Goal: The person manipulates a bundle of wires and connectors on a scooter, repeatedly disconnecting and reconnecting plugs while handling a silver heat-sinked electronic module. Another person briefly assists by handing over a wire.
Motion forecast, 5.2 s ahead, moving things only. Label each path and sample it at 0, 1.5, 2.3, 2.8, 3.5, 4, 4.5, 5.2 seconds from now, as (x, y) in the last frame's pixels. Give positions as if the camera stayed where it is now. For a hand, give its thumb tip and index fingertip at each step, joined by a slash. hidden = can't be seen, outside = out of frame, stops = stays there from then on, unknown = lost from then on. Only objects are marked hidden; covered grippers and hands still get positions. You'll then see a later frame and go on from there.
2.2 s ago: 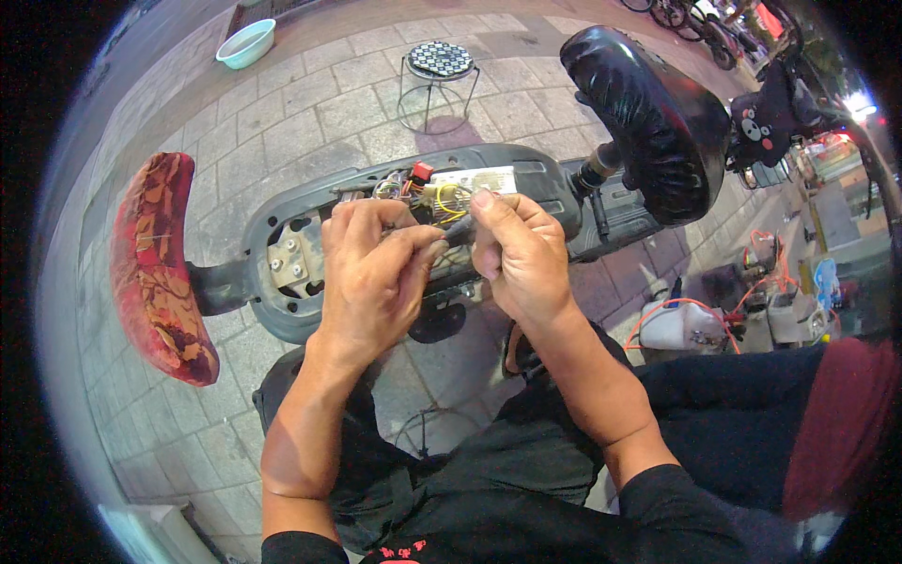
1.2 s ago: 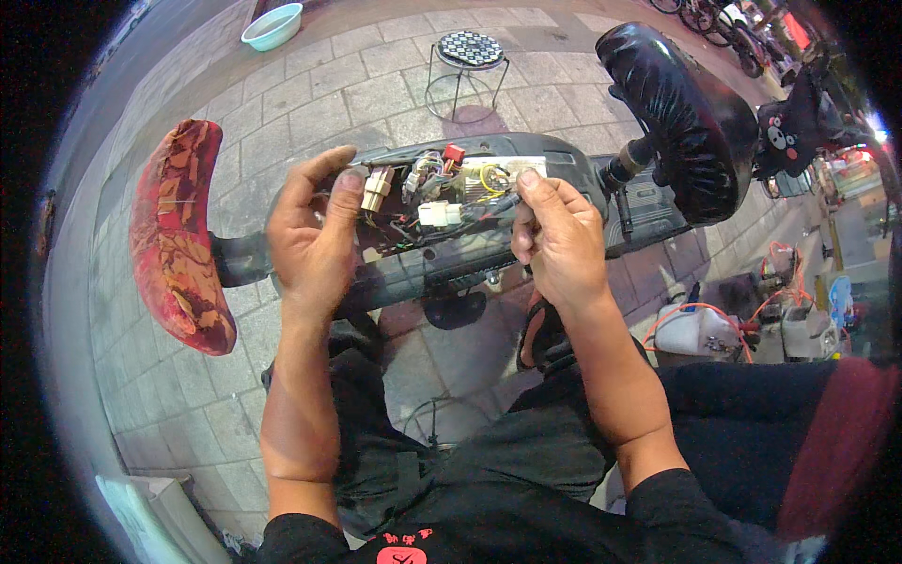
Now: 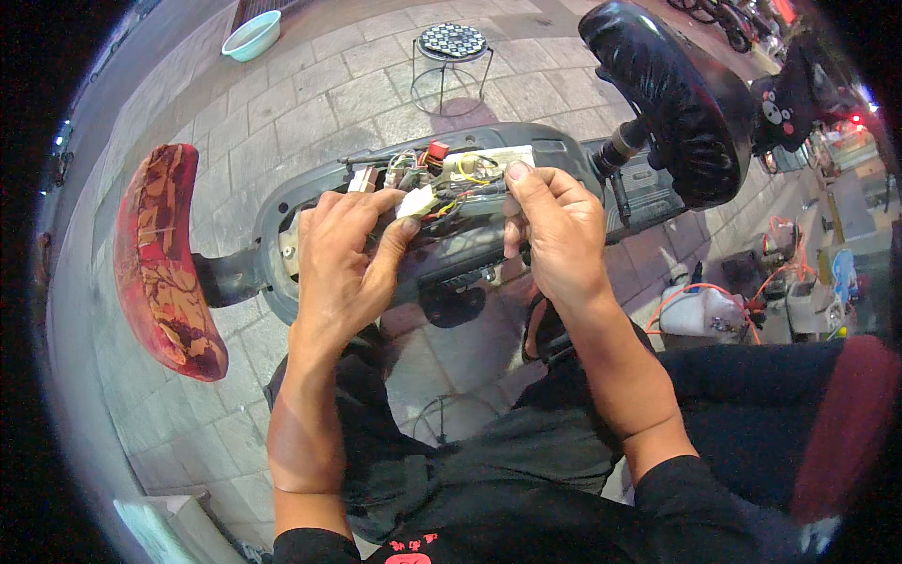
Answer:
left hand: (410, 226)/(399, 198) (376, 221)/(371, 202) (413, 225)/(392, 192) (428, 228)/(413, 201) (429, 226)/(412, 201) (420, 216)/(417, 189) (426, 220)/(423, 200) (421, 227)/(412, 192)
right hand: (517, 164)/(507, 187) (490, 168)/(487, 176) (474, 155)/(472, 180) (495, 166)/(483, 173) (493, 169)/(480, 172) (466, 187)/(465, 183) (460, 174)/(468, 189) (475, 185)/(458, 181)

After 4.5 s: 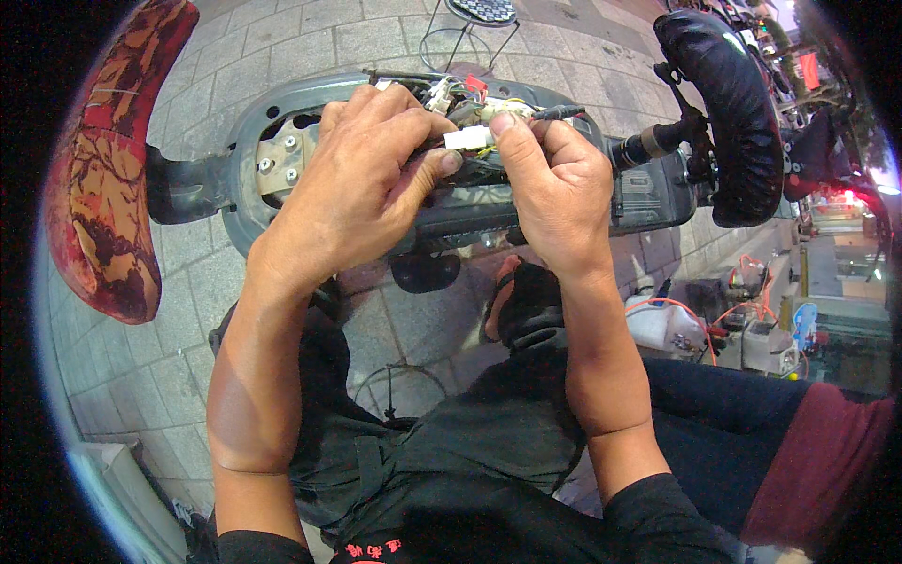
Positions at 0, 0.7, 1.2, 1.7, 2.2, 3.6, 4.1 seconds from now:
wire bundle with white connectors: (468, 138) (473, 139) (468, 148) (465, 156) (471, 164) (468, 156) (462, 160)
left hand: (441, 161)/(442, 139) (433, 168)/(436, 125) (425, 167)/(433, 132) (443, 184)/(449, 144) (448, 189)/(450, 151) (441, 177)/(462, 134) (443, 185)/(460, 140)
right hand: (496, 119)/(492, 141) (512, 136)/(487, 128) (488, 172)/(480, 131) (487, 180)/(482, 139) (573, 147)/(564, 121) (509, 181)/(504, 155) (505, 173)/(493, 155)

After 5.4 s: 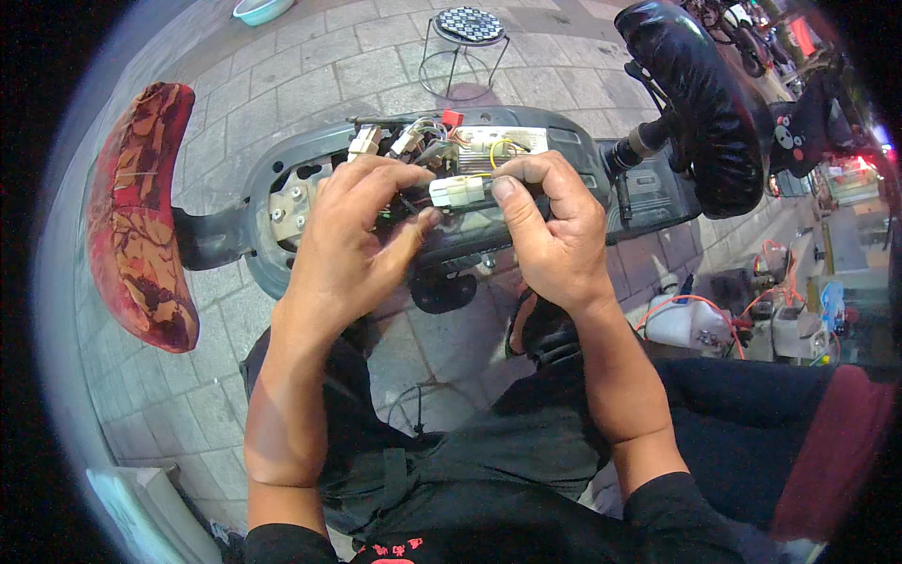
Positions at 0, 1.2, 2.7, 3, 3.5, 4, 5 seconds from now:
wire bundle with white connectors: (455, 190) (454, 204) (451, 167) (449, 172) (447, 186) (435, 182) (424, 182)
left hand: (425, 221)/(421, 181) (419, 221)/(420, 204) (407, 182)/(408, 169) (409, 189)/(407, 179) (409, 200)/(407, 184) (424, 207)/(418, 170) (410, 208)/(411, 168)
right hand: (501, 184)/(500, 176) (458, 230)/(455, 187) (485, 157)/(479, 140) (487, 159)/(474, 145) (446, 199)/(445, 166) (446, 210)/(438, 149) (444, 231)/(455, 209)

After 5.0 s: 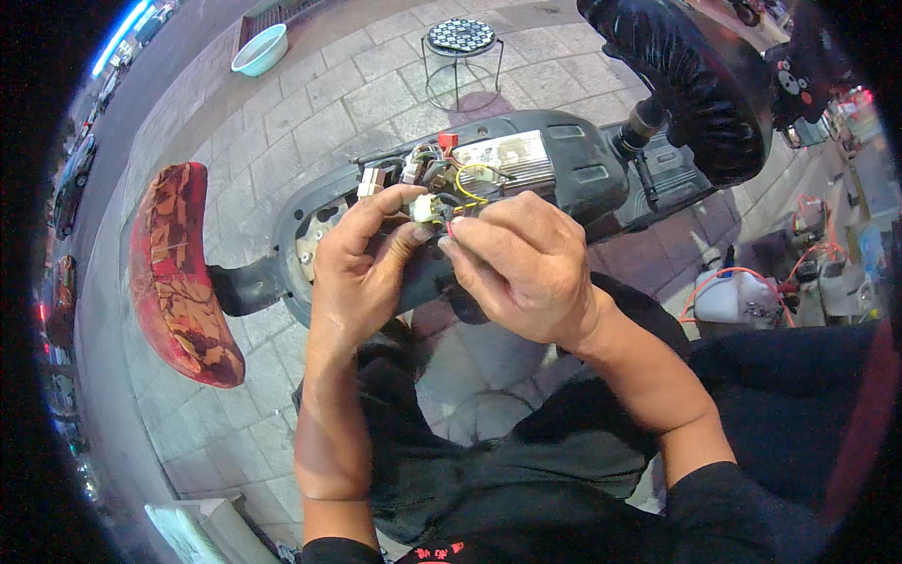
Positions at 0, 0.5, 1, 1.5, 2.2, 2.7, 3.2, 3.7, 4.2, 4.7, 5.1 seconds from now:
wire bundle with white connectors: (430, 206) (427, 206) (433, 212) (435, 215) (444, 199) (446, 199) (445, 199) (444, 206) (451, 192) (449, 180) (449, 178)
left hand: (424, 232)/(418, 194) (423, 230)/(417, 190) (424, 237)/(419, 197) (417, 238)/(419, 190) (430, 214)/(428, 197) (428, 215)/(433, 203) (426, 211)/(434, 205) (430, 222)/(431, 208) (408, 204)/(409, 181) (284, 183)/(279, 163) (252, 196)/(254, 177)
right hand: (455, 249)/(458, 228) (455, 255)/(455, 233) (462, 235)/(471, 212) (476, 240)/(469, 235) (477, 206)/(479, 191) (481, 187)/(484, 171) (481, 194)/(467, 169) (482, 203)/(462, 179) (503, 185)/(492, 167) (496, 146)/(495, 137) (498, 136)/(500, 130)

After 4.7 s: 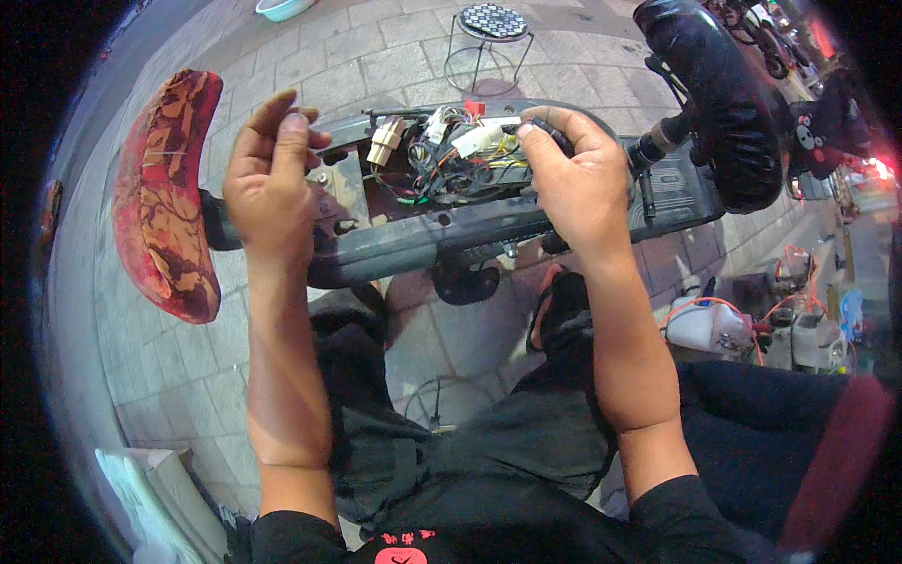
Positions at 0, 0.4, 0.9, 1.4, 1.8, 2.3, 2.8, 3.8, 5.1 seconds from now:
wire bundle with white connectors: (468, 149) (468, 148) (465, 143) (460, 143) (452, 130) (450, 130) (446, 124) (448, 120) (439, 128)
left hand: (299, 116)/(297, 96) (260, 126)/(266, 107) (408, 196)/(402, 186) (393, 166)/(394, 154) (418, 194)/(416, 166) (421, 175)/(419, 165) (406, 195)/(421, 162) (422, 151)/(419, 167) (412, 146)/(413, 140)
right hand: (524, 126)/(523, 118) (529, 117)/(530, 113) (513, 108)/(520, 98) (525, 105)/(528, 92) (504, 86)/(507, 74) (487, 86)/(489, 72) (499, 75)/(503, 73) (493, 81)/(494, 78) (532, 157)/(538, 117)

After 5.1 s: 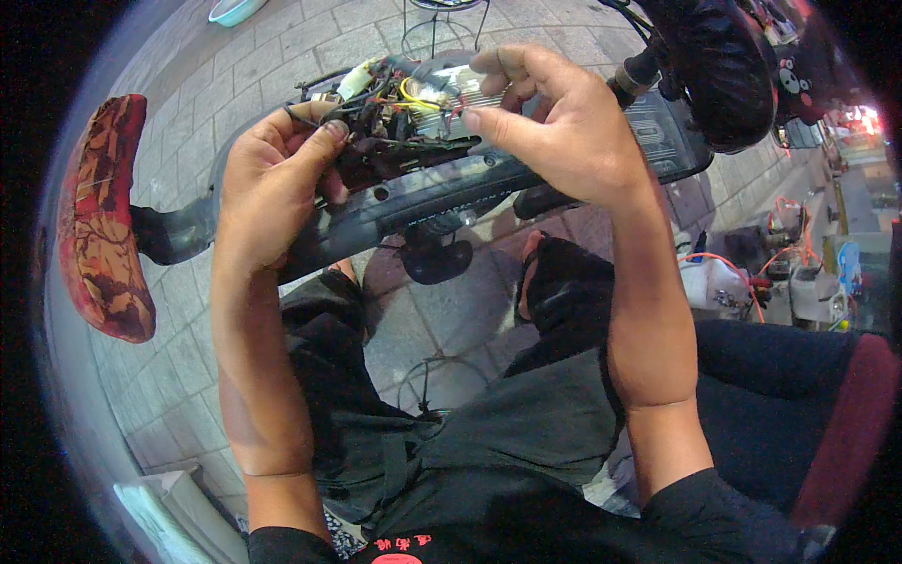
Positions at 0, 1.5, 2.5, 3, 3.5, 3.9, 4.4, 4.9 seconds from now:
wire bundle with white connectors: (369, 99) (345, 139) (333, 120) (325, 121) (332, 113) stops
left hand: (341, 123)/(345, 117) (313, 157)/(307, 135) (311, 118)/(305, 122) (299, 117)/(296, 120) (308, 108)/(305, 109) (310, 108)/(311, 108) (314, 103)/(316, 107) (316, 105)/(320, 107)
right hand: (471, 112)/(477, 69) (423, 168)/(425, 162) (425, 154)/(404, 138) (408, 153)/(409, 144) (421, 151)/(425, 140) (399, 154)/(399, 130) (402, 159)/(406, 140) (416, 119)/(411, 107)

